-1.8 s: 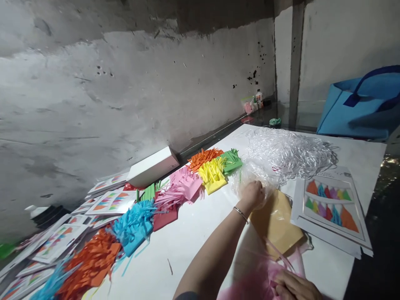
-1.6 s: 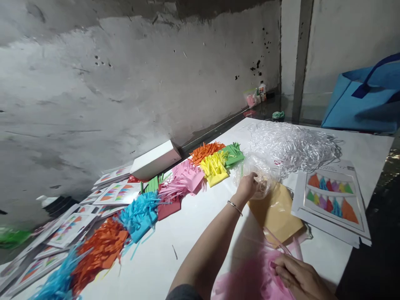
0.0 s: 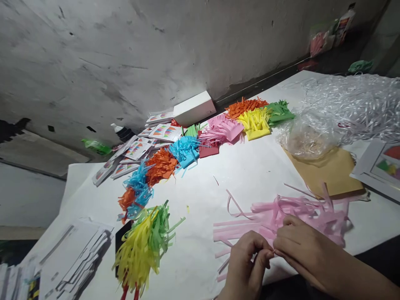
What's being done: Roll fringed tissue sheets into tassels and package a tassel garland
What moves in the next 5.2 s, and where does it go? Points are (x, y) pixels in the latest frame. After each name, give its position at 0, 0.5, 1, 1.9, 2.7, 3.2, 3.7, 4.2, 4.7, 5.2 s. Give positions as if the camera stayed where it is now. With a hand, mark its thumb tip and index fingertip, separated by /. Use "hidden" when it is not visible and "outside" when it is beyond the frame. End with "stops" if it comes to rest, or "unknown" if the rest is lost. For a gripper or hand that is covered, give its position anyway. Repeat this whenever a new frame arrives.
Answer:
pink tissue tassel: (276, 252) (275, 250) (274, 244) (173, 233) (132, 240) stops
pink fringed tissue sheet: (278, 218) (278, 218) (278, 218) (278, 218) (278, 220) (283, 222) (275, 226) (276, 224) (274, 220) (267, 222)
left hand: (268, 248)/(271, 260) (266, 243)/(269, 252) (261, 239)/(268, 247) (125, 244)/(127, 246) (276, 249)/(278, 236) (280, 255)/(280, 244) (246, 228)/(239, 212) (256, 238)/(264, 243) (256, 217)/(256, 224) (234, 223)/(239, 212)
right hand: (282, 249)/(280, 266) (276, 246)/(276, 257) (269, 244)/(268, 248) (279, 242)/(268, 225) (287, 223)/(281, 208) (299, 249)/(281, 239) (292, 253)/(278, 241) (296, 238)/(289, 241) (291, 213)/(288, 215) (294, 237)/(276, 232)

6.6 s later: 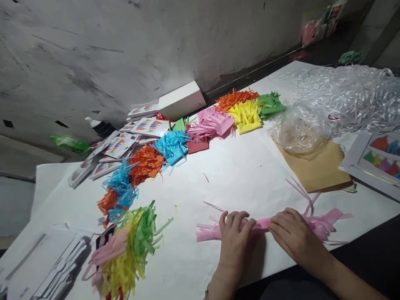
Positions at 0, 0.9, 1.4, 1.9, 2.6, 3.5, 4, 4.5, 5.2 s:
pink fringed tissue sheet: (262, 224) (259, 228) (258, 231) (267, 227) (270, 258) hidden hidden (303, 205) (272, 258)
left hand: (251, 226)/(254, 224) (244, 229)/(247, 231) (251, 230)/(256, 234) (248, 228)/(254, 231) (274, 248)/(270, 253) (293, 157)/(293, 164) (310, 135)/(306, 135) (294, 177)/(285, 190) (259, 249)/(261, 252)
right hand: (272, 228)/(266, 231) (272, 220)/(269, 225) (267, 228)/(263, 235) (278, 219)/(276, 225) (281, 243)/(271, 247) unknown

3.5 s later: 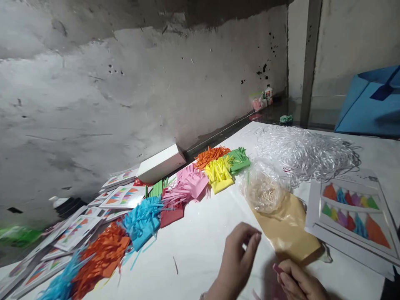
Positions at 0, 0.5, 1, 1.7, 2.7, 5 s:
left hand: (258, 233)/(262, 241) (277, 190)/(275, 190) (252, 276)/(254, 292) outside outside outside/(107, 291)

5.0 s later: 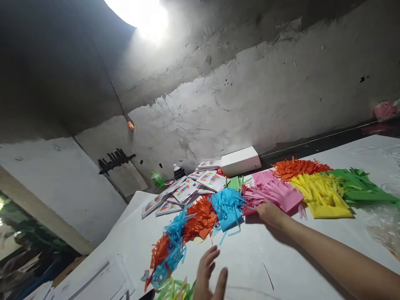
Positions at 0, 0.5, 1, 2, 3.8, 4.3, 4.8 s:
stack of red fringed tissue: (251, 209) (260, 245) outside outside (220, 222) (254, 209) (258, 209)
left hand: (226, 258)/(223, 247) (241, 227)/(248, 225) outside outside (199, 198)/(197, 199) (256, 213)/(253, 207) outside
right hand: (252, 215)/(251, 208) (255, 211)/(250, 212) outside outside unknown

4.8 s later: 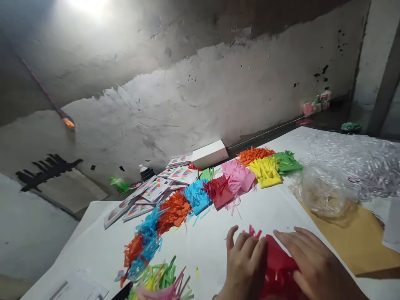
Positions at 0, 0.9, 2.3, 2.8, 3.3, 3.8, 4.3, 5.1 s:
red fringed tissue sheet: (277, 267) outside outside outside outside outside outside outside
left hand: (261, 247)/(272, 244) outside/(317, 286) outside outside (268, 298)/outside outside outside outside
right hand: (295, 253)/(271, 240) (345, 263)/(319, 245) outside outside outside outside outside outside

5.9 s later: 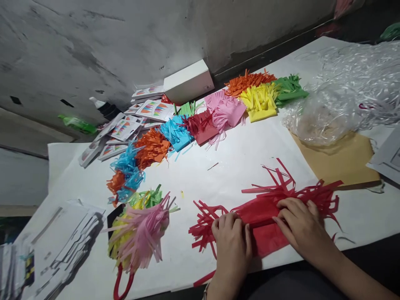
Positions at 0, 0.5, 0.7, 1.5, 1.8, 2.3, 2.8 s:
red fringed tissue sheet: (262, 221) (260, 222) (257, 221) (263, 221) (259, 218) (277, 210) (365, 222)
left hand: (243, 223)/(246, 227) (252, 224)/(255, 227) (252, 224)/(255, 229) (254, 225)/(256, 231) (253, 223)/(254, 226) (260, 234)/(261, 225) (322, 234)/(332, 216)
right hand: (278, 214)/(278, 220) (268, 221)/(262, 225) (264, 223)/(261, 231) (279, 219)/(269, 223) (272, 221)/(261, 222) (320, 187)/(313, 184) outside/(393, 230)

